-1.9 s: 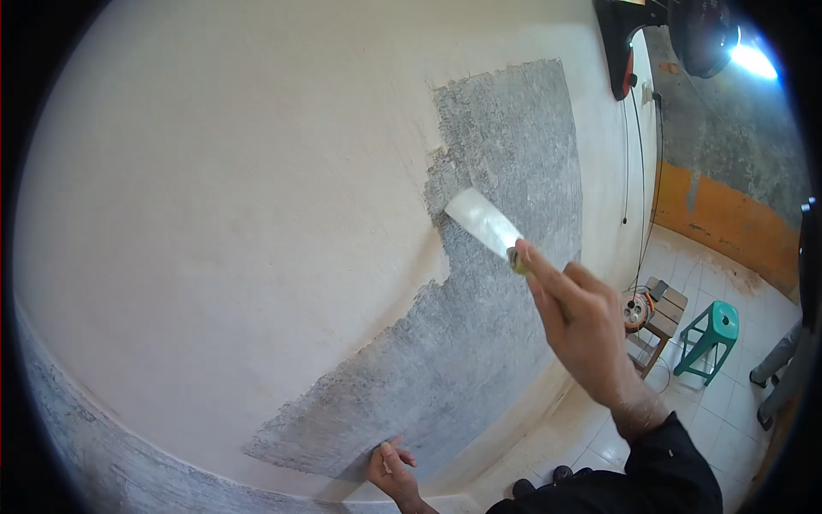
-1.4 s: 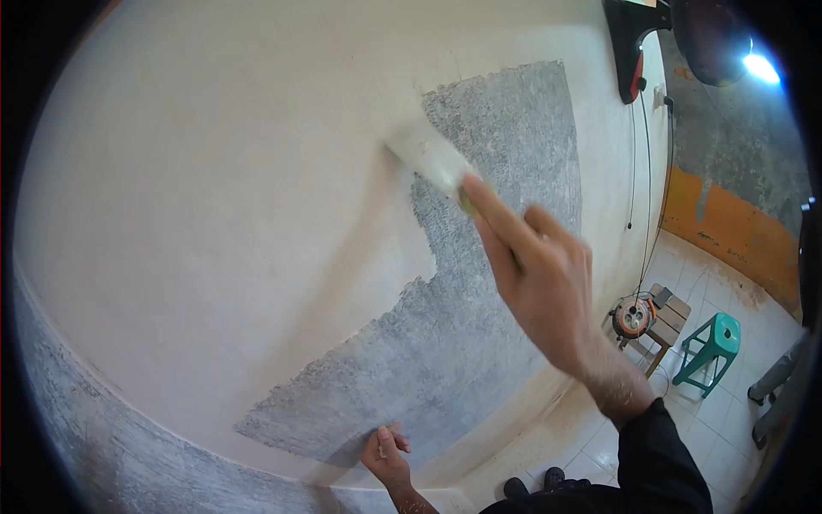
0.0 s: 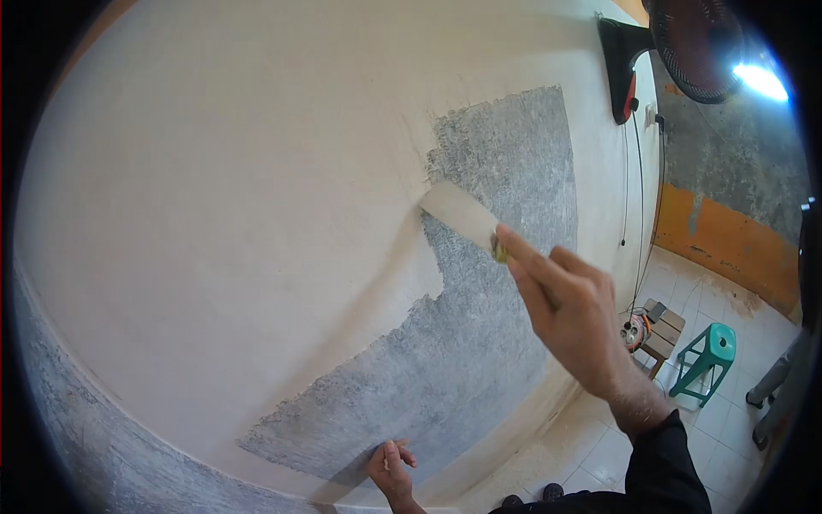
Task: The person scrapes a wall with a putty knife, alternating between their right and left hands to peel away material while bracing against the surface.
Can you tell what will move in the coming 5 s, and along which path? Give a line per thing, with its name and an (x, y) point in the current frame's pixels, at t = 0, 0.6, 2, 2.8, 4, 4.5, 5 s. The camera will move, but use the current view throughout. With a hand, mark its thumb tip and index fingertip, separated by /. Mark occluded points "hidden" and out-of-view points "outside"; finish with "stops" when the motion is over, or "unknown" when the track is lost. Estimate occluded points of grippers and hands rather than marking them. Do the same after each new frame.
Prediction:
metal putty knife with yellow-green handle: (485, 234) (491, 216) (456, 149) (477, 251) (460, 214) (464, 208) (455, 222)
right hand: (518, 270)/(506, 233) (517, 250)/(510, 213) (501, 195)/(487, 155) (501, 288)/(490, 250) (493, 258)/(484, 217) (501, 240)/(485, 207) (490, 263)/(480, 230)

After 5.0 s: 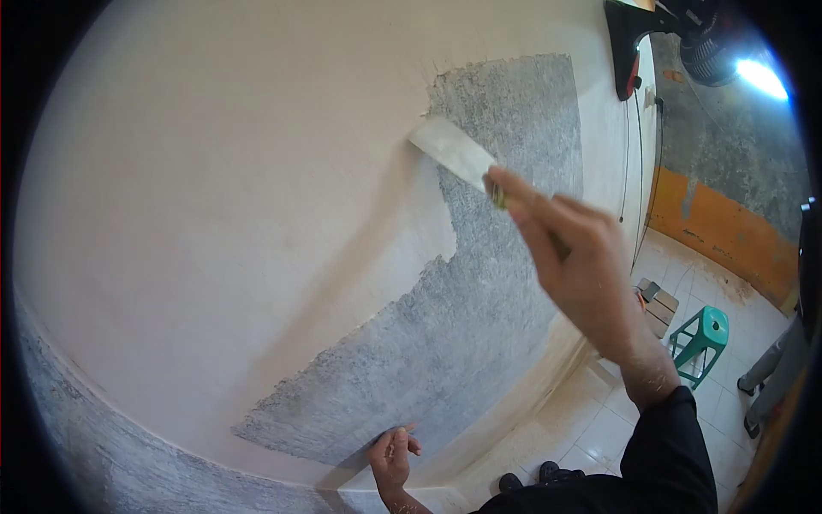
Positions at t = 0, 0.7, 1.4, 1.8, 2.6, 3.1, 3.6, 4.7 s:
metal putty knife with yellow-green handle: (478, 172) (487, 175) (460, 155) (479, 228) (463, 198) (491, 200) (484, 188) (490, 188)
right hand: (517, 216)/(504, 182) (530, 208)/(514, 177) (498, 202)/(483, 160) (510, 268)/(497, 229) (492, 235)/(483, 196) (517, 240)/(512, 197) (505, 237)/(497, 191) (511, 228)/(505, 192)

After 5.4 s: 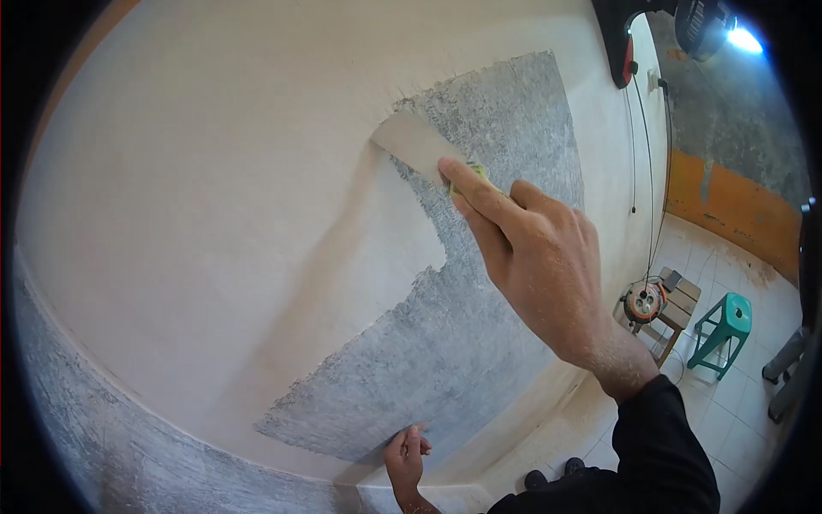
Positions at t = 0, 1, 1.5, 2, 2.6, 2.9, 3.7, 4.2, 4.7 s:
metal putty knife with yellow-green handle: (442, 168) (436, 162) (485, 271) (492, 343) (466, 318) (471, 313) (468, 301) (483, 308) (468, 285)
left hand: (413, 428)/(423, 426) (442, 428)/(448, 424) (536, 354)/(490, 322) (515, 357)/(483, 358) (495, 340)/(467, 336) (496, 338)/(469, 329) (494, 324)/(469, 313) (504, 334)/(482, 323) (492, 310)/(465, 302)
right hand: (470, 212)/(458, 173) (465, 204)/(452, 171) (504, 306)/(494, 248) (556, 266)/(549, 243) (572, 256)/(566, 245) (572, 260)/(564, 248) (570, 265)/(562, 253) stops

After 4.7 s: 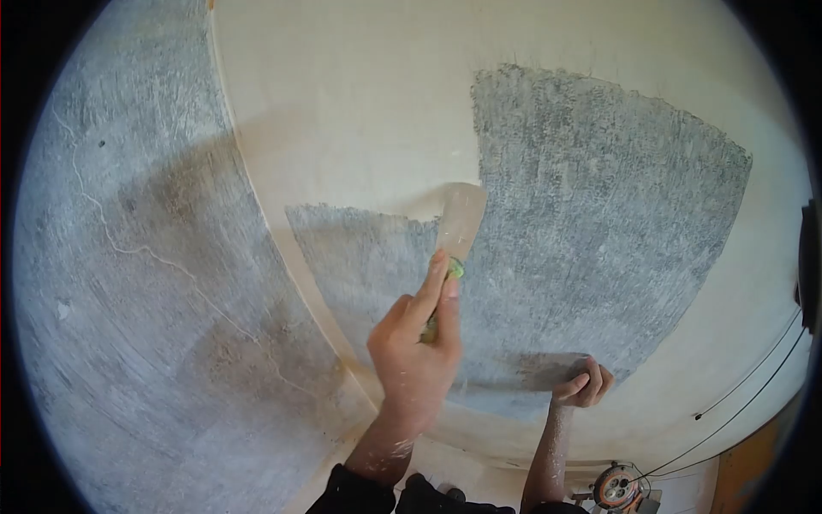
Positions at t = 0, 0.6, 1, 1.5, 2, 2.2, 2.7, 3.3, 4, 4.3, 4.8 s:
metal putty knife with yellow-green handle: (452, 254) (457, 270) (468, 301) (458, 224) (451, 265) (450, 241) (455, 269) (438, 204) (437, 211) (433, 97) (460, 145)
left hand: (446, 290)/(435, 261) (455, 303)/(446, 272) (461, 335)/(454, 306) (451, 270)/(441, 235) (453, 288)/(441, 254) (446, 279)/(436, 244) (453, 298)/(446, 268) (442, 244)/(431, 209) (435, 238)/(429, 205) (438, 121)/(425, 101) (463, 179)/(448, 146)
right hand: (583, 373)/(593, 356) (579, 374)/(589, 357) (556, 368)/(575, 350) (548, 360)/(560, 339) (551, 363)/(562, 342) stops

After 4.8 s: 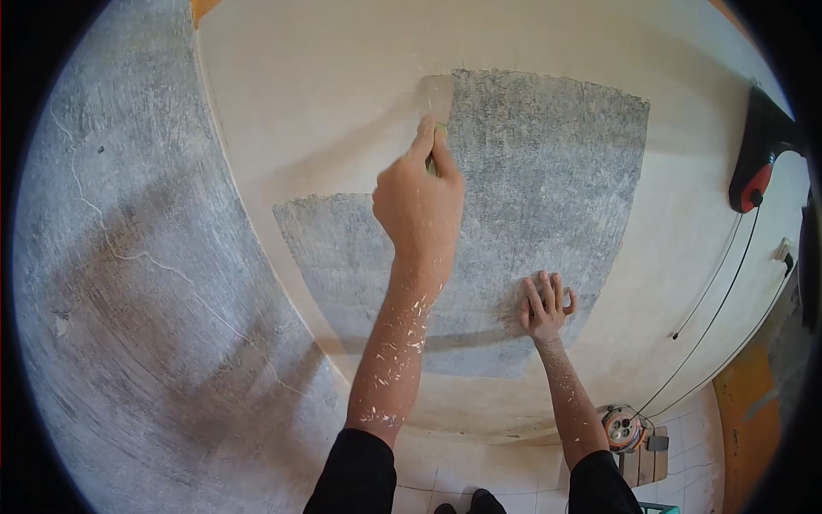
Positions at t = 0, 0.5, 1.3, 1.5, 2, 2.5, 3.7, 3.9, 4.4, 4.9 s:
metal putty knife with yellow-green handle: (435, 122) (433, 134) (430, 215) (420, 203) (414, 230) (412, 237) (409, 220) (418, 226) (418, 206) (427, 222)
left hand: (441, 142)/(427, 125) (440, 168)/(426, 155) (436, 227)/(425, 215) (423, 213)/(411, 199) (413, 248)/(404, 228) (413, 257)/(403, 241) (410, 238)/(402, 222) (419, 247)/(411, 229) (424, 224)/(412, 206) (432, 245)/(422, 225)

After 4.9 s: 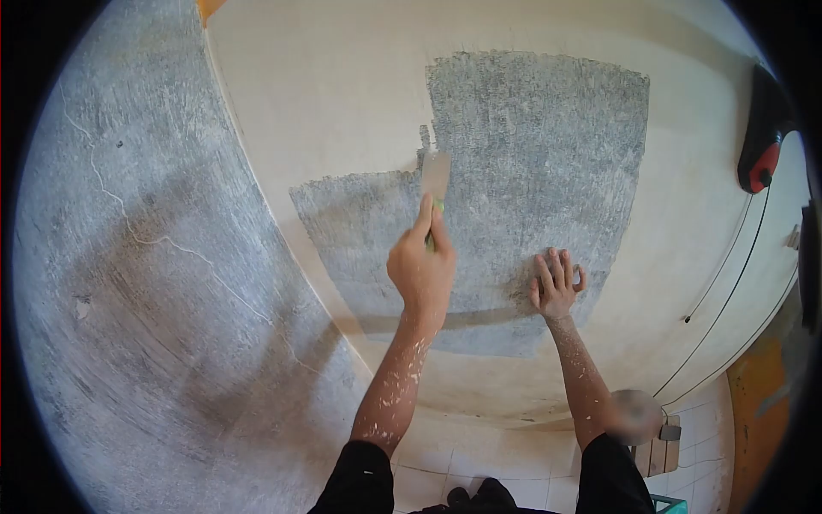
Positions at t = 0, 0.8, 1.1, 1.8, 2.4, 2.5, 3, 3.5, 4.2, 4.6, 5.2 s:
metal putty knife with yellow-green handle: (434, 197) (431, 206) (408, 106) (422, 143) (416, 137) (431, 180) (426, 148) (406, 96) (413, 146) (411, 118) (416, 145)
left hand: (439, 218)/(430, 199) (431, 222)/(421, 205) (411, 120)/(402, 108) (428, 159)/(419, 149) (420, 156)/(412, 147) (431, 186)/(422, 172) (430, 158)/(419, 148) (414, 113)/(406, 110) (413, 154)/(406, 143) (415, 130)/(407, 124) (419, 161)/(409, 144)

